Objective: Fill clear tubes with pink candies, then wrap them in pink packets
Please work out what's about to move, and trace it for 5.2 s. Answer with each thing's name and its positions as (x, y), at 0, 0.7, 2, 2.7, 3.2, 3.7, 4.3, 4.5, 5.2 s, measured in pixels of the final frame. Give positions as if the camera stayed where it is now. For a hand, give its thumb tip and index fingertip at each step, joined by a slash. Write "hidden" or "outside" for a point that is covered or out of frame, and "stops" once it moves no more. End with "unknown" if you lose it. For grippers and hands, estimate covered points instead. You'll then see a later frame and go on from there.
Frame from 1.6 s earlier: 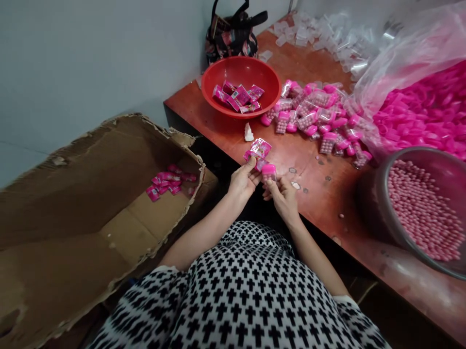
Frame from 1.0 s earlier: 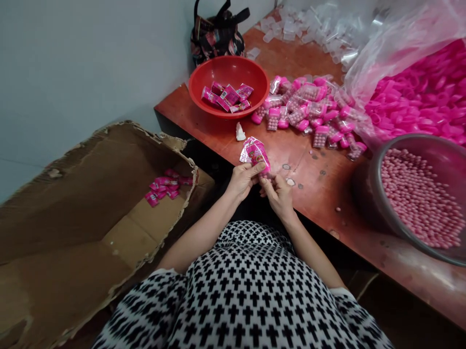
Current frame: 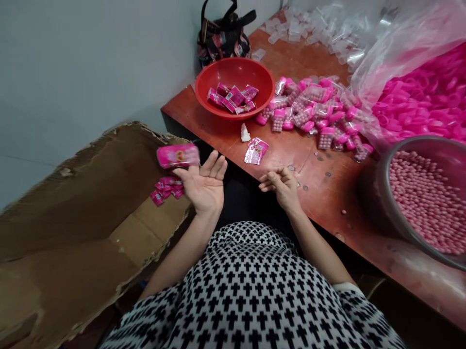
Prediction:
pink printed packet: hidden (264, 148) (245, 159) (250, 162) (259, 159) (264, 154) (262, 155) (263, 154) (263, 160)
pink-capped clear candy tube: hidden hidden (285, 162) (266, 177) (265, 176) (269, 174) (268, 175) (267, 176) (265, 177)
left hand: (204, 157)/(218, 153) (262, 159)/(264, 154) (243, 154)/(242, 161) (250, 157)/(248, 163) (259, 158)/(257, 164) (271, 165)/(268, 164) (269, 168)/(266, 169) (267, 166)/(266, 170) (269, 171)/(266, 177)

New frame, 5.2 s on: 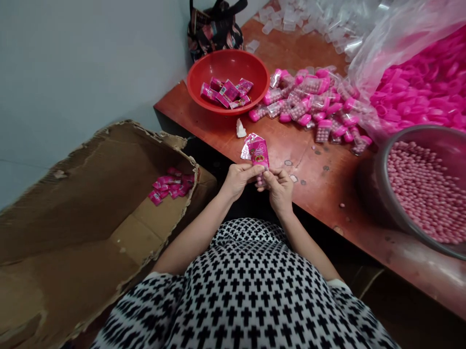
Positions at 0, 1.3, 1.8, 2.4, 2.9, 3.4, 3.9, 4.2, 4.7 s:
pink printed packet: hidden hidden (257, 143) (266, 163) (257, 167) (259, 160) (264, 154) (267, 151) (263, 157)
pink-capped clear candy tube: hidden hidden hidden hidden (314, 135) (270, 173) (270, 173) (271, 172) (267, 170)
left hand: (264, 167)/(262, 173) (232, 152)/(231, 142) (254, 151)/(257, 149) (269, 165)/(266, 167) (261, 158)/(257, 164) (259, 155)/(257, 160) (272, 162)/(267, 167) (276, 164)/(270, 171) (274, 168)/(270, 173)
right hand: (266, 172)/(267, 171) (272, 161)/(272, 168) (265, 152)/(268, 151) (300, 137)/(306, 134) (307, 141)/(311, 143) (268, 177)/(271, 176) (268, 177)/(271, 174) (271, 174)/(271, 174) (267, 177)/(273, 175)

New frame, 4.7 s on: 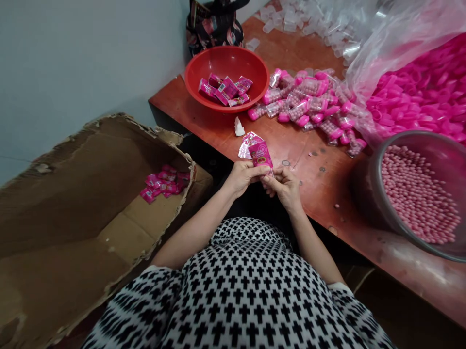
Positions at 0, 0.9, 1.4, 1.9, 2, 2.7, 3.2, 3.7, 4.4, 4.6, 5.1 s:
pink printed packet: (261, 156) (145, 155) hidden hidden hidden hidden hidden hidden hidden hidden hidden
pink-capped clear candy tube: (264, 170) (152, 154) hidden hidden hidden hidden hidden hidden hidden hidden hidden
pink printed packet: hidden hidden (251, 143) (261, 161) (264, 166) (253, 166) (247, 167) (251, 160) (260, 153) (261, 155) (261, 158)
pink-capped clear candy tube: hidden hidden hidden hidden hidden (291, 156) (292, 155) (265, 173) (267, 174) (266, 171) (264, 171)
left hand: (272, 167)/(268, 173) (183, 154)/(200, 148) (251, 146)/(252, 142) (263, 158)/(261, 158) (268, 164)/(264, 167) (259, 161)/(255, 167) (249, 161)/(247, 167) (249, 153)/(249, 158) (268, 161)/(264, 167) (268, 163)/(265, 169) (271, 171)/(266, 179)
right hand: (265, 176)/(270, 175) (260, 169)/(263, 171) (267, 155)/(271, 161) (262, 157)/(267, 146) (266, 159)/(268, 150) (313, 151)/(308, 138) (288, 158)/(293, 158) (266, 182)/(265, 182) (266, 179)/(265, 178) stops

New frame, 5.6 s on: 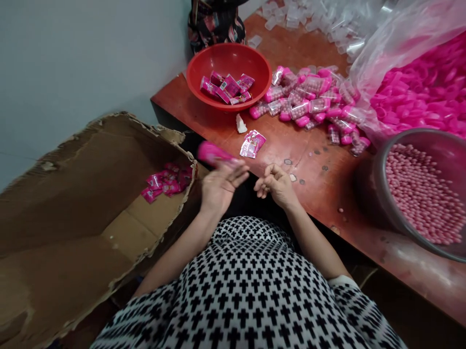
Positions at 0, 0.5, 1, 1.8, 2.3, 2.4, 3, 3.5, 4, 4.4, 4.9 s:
pink printed packet: hidden (254, 141) (267, 155) (261, 164) (253, 162) (254, 162) (264, 160) (267, 154) (267, 157) (268, 156) (264, 158)
pink-capped clear candy tube: hidden hidden hidden (321, 134) (268, 178) (268, 177) (268, 173) (270, 170) (270, 171) (269, 171) (265, 167)
left hand: (225, 165)/(234, 166) (256, 146)/(258, 142) (266, 158)/(264, 153) (265, 162)/(261, 167) (254, 154)/(252, 160) (255, 155)/(253, 160) (266, 155)/(263, 161) (274, 163)/(270, 172) (273, 166)/(270, 175) (275, 168)/(272, 175) (270, 168)/(266, 179)
right hand: (263, 175)/(269, 176) (271, 162)/(275, 169) (268, 154)/(274, 146) (320, 143)/(317, 146) (267, 187)/(264, 189) (267, 185)/(264, 188) (267, 181)/(264, 186) (270, 177)/(267, 183) stops

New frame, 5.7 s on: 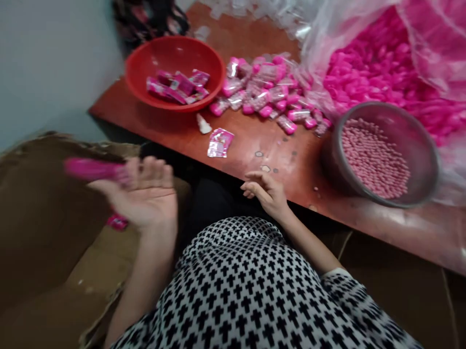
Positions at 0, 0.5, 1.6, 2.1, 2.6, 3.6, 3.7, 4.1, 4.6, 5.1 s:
pink printed packet: hidden hidden (216, 151) (207, 157) (204, 154) (217, 164) (217, 163) (225, 159) (228, 155) (228, 155)
pink-capped clear candy tube: (219, 107) (219, 107) (219, 107) (220, 105) (231, 138) (238, 176) (237, 177) (237, 174) (240, 171) (236, 167)
left hand: (112, 174)/(153, 165) (220, 152)/(219, 147) (218, 159)/(224, 162) (210, 160)/(213, 163) (214, 156)/(214, 163) (212, 157)/(213, 161) (213, 157)/(214, 162) (221, 155)/(224, 163) (238, 162)/(236, 170) (240, 165)/(239, 171)
right hand: (252, 182)/(251, 176) (324, 191)/(313, 184) (214, 158)/(212, 142) (224, 106)/(219, 105) (226, 137)/(225, 141) (231, 184)/(235, 185) (231, 185)/(236, 187) (233, 179)/(236, 183) (236, 176)/(239, 180) (236, 176)/(236, 178)

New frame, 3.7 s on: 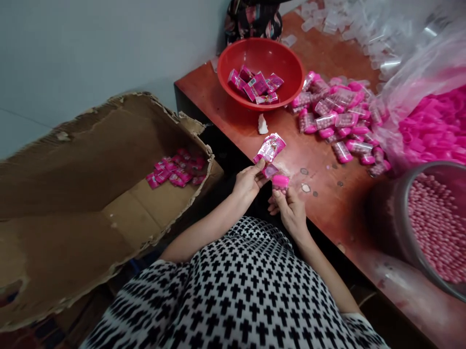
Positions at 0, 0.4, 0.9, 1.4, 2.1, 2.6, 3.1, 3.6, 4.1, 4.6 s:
pink printed packet: (266, 167) (277, 167) (284, 164) (284, 164) (278, 166) hidden hidden hidden hidden hidden
pink-capped clear candy tube: (280, 186) (281, 183) (283, 181) (282, 177) (279, 172) hidden hidden hidden hidden hidden
pink printed packet: hidden hidden hidden hidden hidden hidden (275, 144) (287, 151) (281, 171) (274, 166)
pink-capped clear candy tube: (341, 152) (341, 152) (341, 152) (341, 152) (341, 152) (341, 152) (341, 152) (341, 152) (341, 152) (324, 160)
left hand: (265, 159)/(263, 164) (277, 162)/(273, 169) (292, 175)/(284, 180) (293, 178)/(286, 182) (289, 180)/(280, 189) (264, 136)/(259, 130) (273, 141)/(273, 131) (282, 161)/(286, 155) (291, 175)/(284, 177) (277, 166)/(277, 168)
right hand: (276, 192)/(275, 195) (279, 188)/(277, 192) (281, 185)/(280, 190) (283, 186)/(279, 187) (285, 180)/(287, 182) (288, 176)/(285, 182) (290, 180)/(288, 187) (291, 158)/(297, 154) (323, 154)/(316, 149) (332, 160)/(328, 151)

